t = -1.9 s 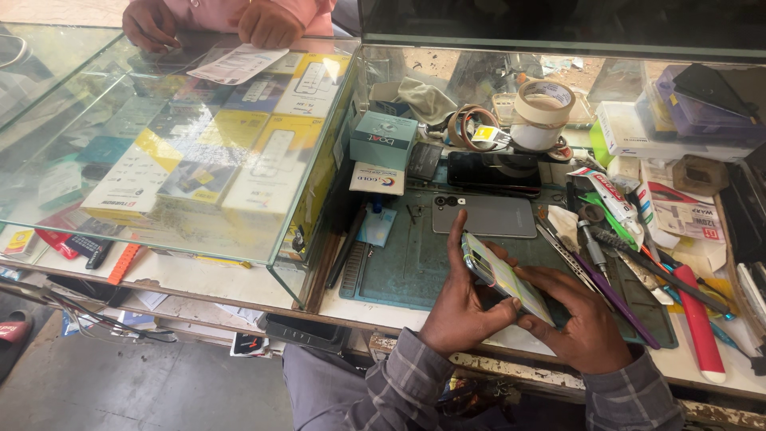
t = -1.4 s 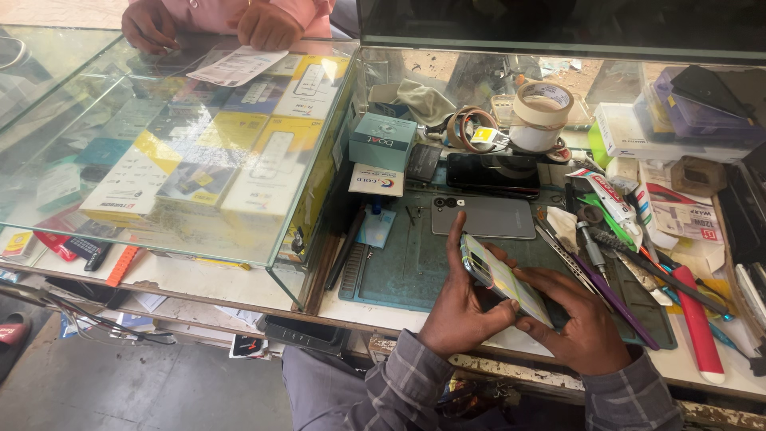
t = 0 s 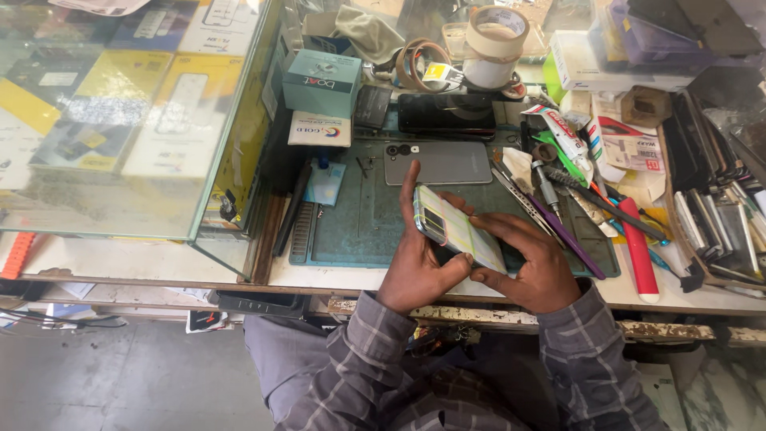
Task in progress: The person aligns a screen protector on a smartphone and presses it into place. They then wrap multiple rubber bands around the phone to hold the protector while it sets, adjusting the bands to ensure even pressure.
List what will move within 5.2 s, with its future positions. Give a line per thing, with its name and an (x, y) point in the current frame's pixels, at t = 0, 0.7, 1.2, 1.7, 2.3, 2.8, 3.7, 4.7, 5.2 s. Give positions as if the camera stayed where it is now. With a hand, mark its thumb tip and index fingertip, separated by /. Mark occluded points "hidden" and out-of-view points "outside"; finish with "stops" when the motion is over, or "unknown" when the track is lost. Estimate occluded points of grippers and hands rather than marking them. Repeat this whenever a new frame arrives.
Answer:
iridescent smartphone with rubber bands: (460, 231) (475, 230) (476, 228) (478, 228) (482, 227) (479, 228) (462, 233) stops
left hand: (464, 255)/(409, 163) (484, 254)/(424, 164) (487, 256)/(420, 163) (487, 258)/(413, 163) (465, 240)/(430, 166) (448, 219)/(433, 169) (429, 238)/(405, 196) (427, 234)/(415, 204) (435, 243)/(426, 215)
right hand: (470, 278)/(476, 218) (484, 274)/(496, 212) (486, 272)/(499, 210) (486, 271)/(501, 211) (490, 270)/(505, 211) (486, 272)/(502, 212) (472, 269)/(475, 226) (524, 236)/(522, 206) (538, 226)/(549, 208)

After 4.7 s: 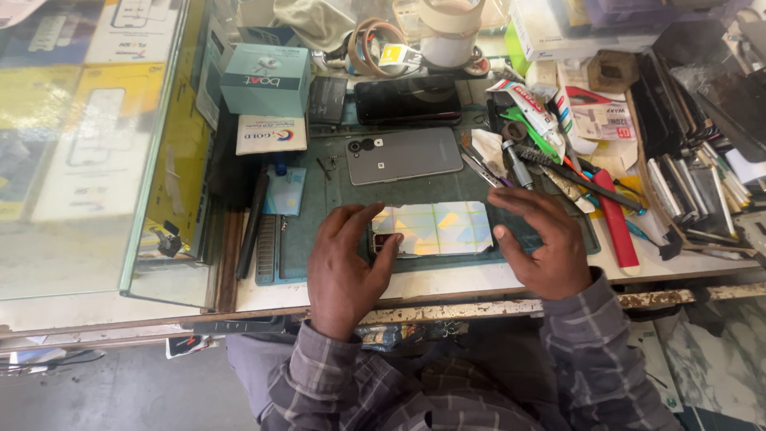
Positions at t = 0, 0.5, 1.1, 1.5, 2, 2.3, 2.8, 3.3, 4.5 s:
silver metal tweezers: (483, 174) (483, 174) (552, 212) (586, 209) (568, 241) (548, 255) (513, 294) (525, 274) (513, 256)
left hand: (395, 237)/(378, 206) (403, 246)/(392, 218) (406, 247)/(393, 221) (399, 246)/(385, 221) (400, 251)/(386, 228) (402, 251)/(388, 228) (401, 251)/(387, 227) (403, 248)/(389, 227) (419, 268)/(386, 198)
right hand: (496, 228)/(492, 196) (510, 214)/(520, 195) (545, 207)/(560, 198) (548, 212)/(561, 195) (537, 218)/(534, 177) (510, 224)/(503, 195) (478, 249)/(473, 231) (492, 240)/(486, 225) (473, 265)/(473, 221)

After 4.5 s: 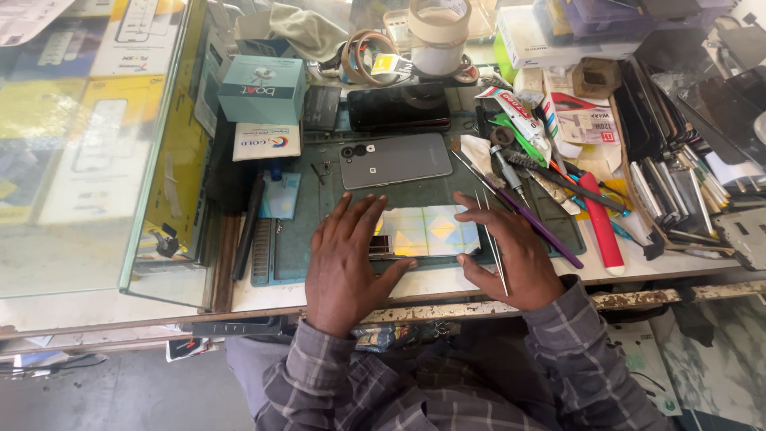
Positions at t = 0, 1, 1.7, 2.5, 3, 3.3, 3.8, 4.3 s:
silver metal tweezers: (493, 245) (501, 247) (509, 259) (581, 268) (493, 282) (489, 284) (483, 286) (484, 288)
left hand: (411, 264)/(378, 197) (412, 257)/(382, 204) (397, 245)/(376, 208) (407, 241)/(372, 196) (405, 256)/(375, 211) (403, 261)/(377, 215) (402, 263)/(380, 223) (402, 265)/(383, 229)
right hand: (462, 260)/(461, 218) (464, 257)/(465, 223) (481, 255)/(478, 236) (528, 261)/(516, 235) (461, 269)/(459, 253) (460, 275)/(458, 258) (456, 277)/(455, 259) (453, 280)/(457, 261)

